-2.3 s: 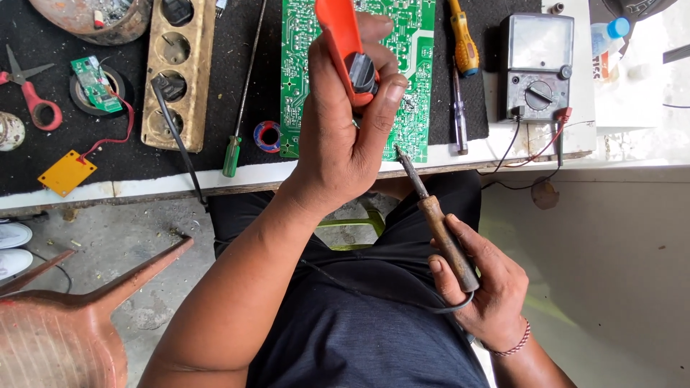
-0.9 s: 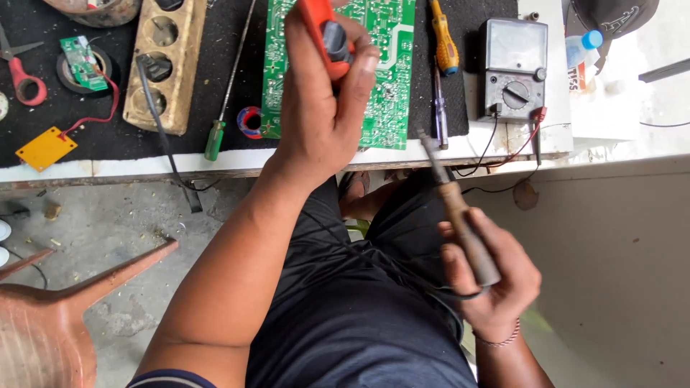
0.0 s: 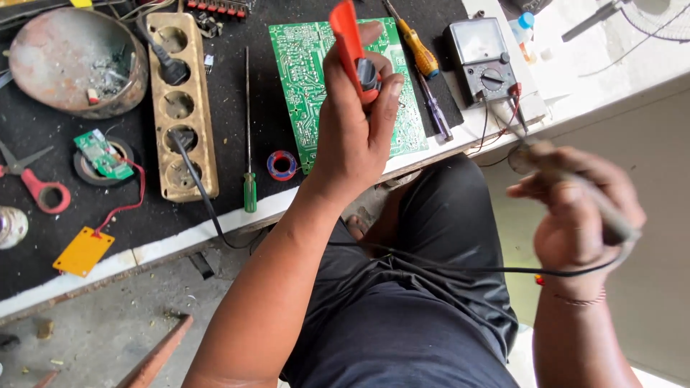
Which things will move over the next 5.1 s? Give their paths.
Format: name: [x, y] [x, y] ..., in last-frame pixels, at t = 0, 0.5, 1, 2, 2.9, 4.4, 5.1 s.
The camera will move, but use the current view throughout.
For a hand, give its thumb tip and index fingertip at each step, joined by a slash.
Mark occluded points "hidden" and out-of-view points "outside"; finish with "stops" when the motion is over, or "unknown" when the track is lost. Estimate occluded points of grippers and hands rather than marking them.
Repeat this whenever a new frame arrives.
orange desoldering pump: [356, 60] [349, 58] [333, 94] [342, 95] [331, 98] stops
wooden-handled soldering iron: [555, 168] [478, 178] [487, 172] [467, 184] [450, 197] [443, 202] [454, 197]
left hand: [391, 83]/[377, 35] [387, 76]/[364, 26] [378, 96]/[358, 46] [390, 98]/[365, 51] [382, 101]/[354, 54] [382, 105]/[352, 57] [381, 105]/[347, 57]
right hand: [563, 187]/[564, 155] [486, 193]/[480, 168] [508, 187]/[491, 159] [478, 203]/[475, 179] [452, 234]/[464, 190] [440, 236]/[457, 195] [456, 222]/[470, 196]

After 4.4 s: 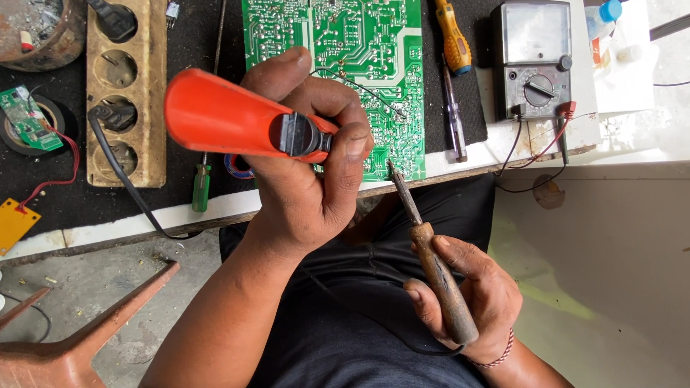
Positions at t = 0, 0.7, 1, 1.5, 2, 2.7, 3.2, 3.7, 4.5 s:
wooden-handled soldering iron: [428, 248] [444, 245] [442, 243] [443, 241] [445, 238] [453, 233] [458, 228] [467, 220] [468, 217]
right hand: [413, 289]/[448, 243] [437, 276]/[463, 249] [436, 274]/[459, 248] [441, 274]/[464, 244] [443, 272]/[469, 241] [450, 266]/[470, 235] [461, 263]/[474, 229] [473, 252]/[488, 214] [478, 247]/[490, 210]

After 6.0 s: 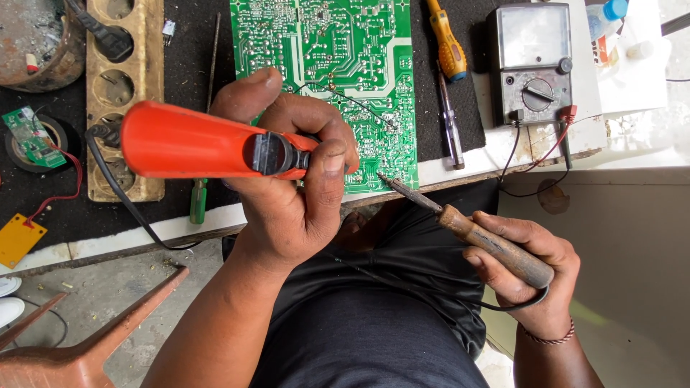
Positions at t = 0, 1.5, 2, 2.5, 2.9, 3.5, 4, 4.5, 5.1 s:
orange desoldering pump: [237, 149] [245, 140] [245, 137] [243, 138] [244, 139] [244, 144] stops
wooden-handled soldering iron: [464, 226] [461, 228] [467, 238] [459, 235] [458, 236] [474, 242] [455, 253] [443, 252] [420, 265]
right hand: [472, 259]/[485, 219] [467, 261]/[480, 226] [467, 269]/[482, 240] [463, 268]/[477, 235] [464, 270]/[479, 235] [480, 279]/[484, 253] [468, 304]/[471, 258] [450, 300]/[453, 257] [407, 321]/[427, 274]

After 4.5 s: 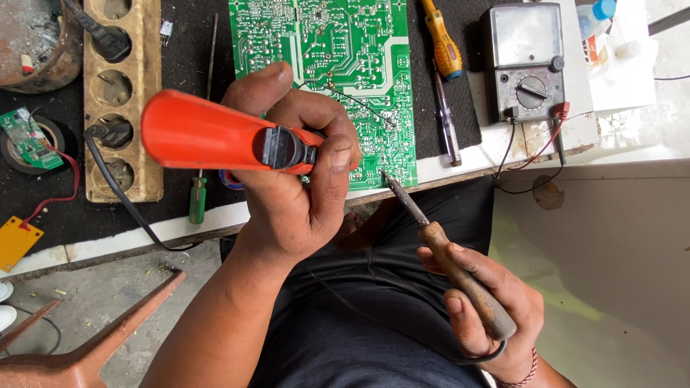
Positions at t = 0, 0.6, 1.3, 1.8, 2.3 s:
wooden-handled soldering iron: [442, 247] [420, 260] stops
right hand: [451, 294]/[452, 251] [409, 316]/[428, 268] [397, 317]/[420, 267] [393, 311]/[413, 268] [399, 310]/[415, 268]

